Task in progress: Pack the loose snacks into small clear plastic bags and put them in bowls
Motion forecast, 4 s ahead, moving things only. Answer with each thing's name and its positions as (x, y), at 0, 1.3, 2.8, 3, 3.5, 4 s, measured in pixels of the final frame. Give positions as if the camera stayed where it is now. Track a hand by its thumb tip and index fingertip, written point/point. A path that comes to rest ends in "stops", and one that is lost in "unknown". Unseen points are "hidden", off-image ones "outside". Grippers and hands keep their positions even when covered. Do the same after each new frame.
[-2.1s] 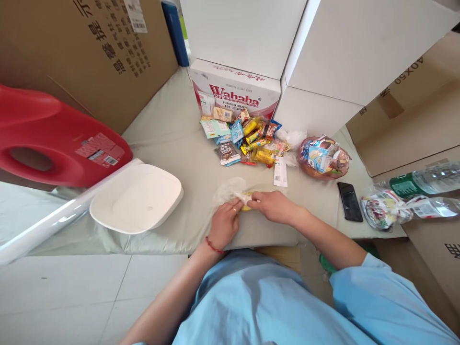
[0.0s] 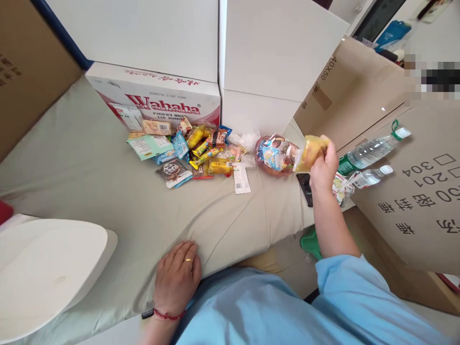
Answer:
yellow snack in a clear bag: (310, 153) (289, 152) stops
empty clear plastic bag: hidden (237, 174) (223, 227) (216, 230) (220, 206) (209, 210)
left hand: (194, 255)/(200, 246) (185, 260)/(193, 253) (185, 239)/(202, 225) (182, 250)/(194, 246) (179, 225)/(163, 239) (202, 215)/(197, 220)
right hand: (315, 151)/(316, 137) (240, 171)/(242, 172) (260, 226)/(249, 231) (259, 216)/(251, 212) (233, 200)/(236, 201) (231, 199)/(232, 203)

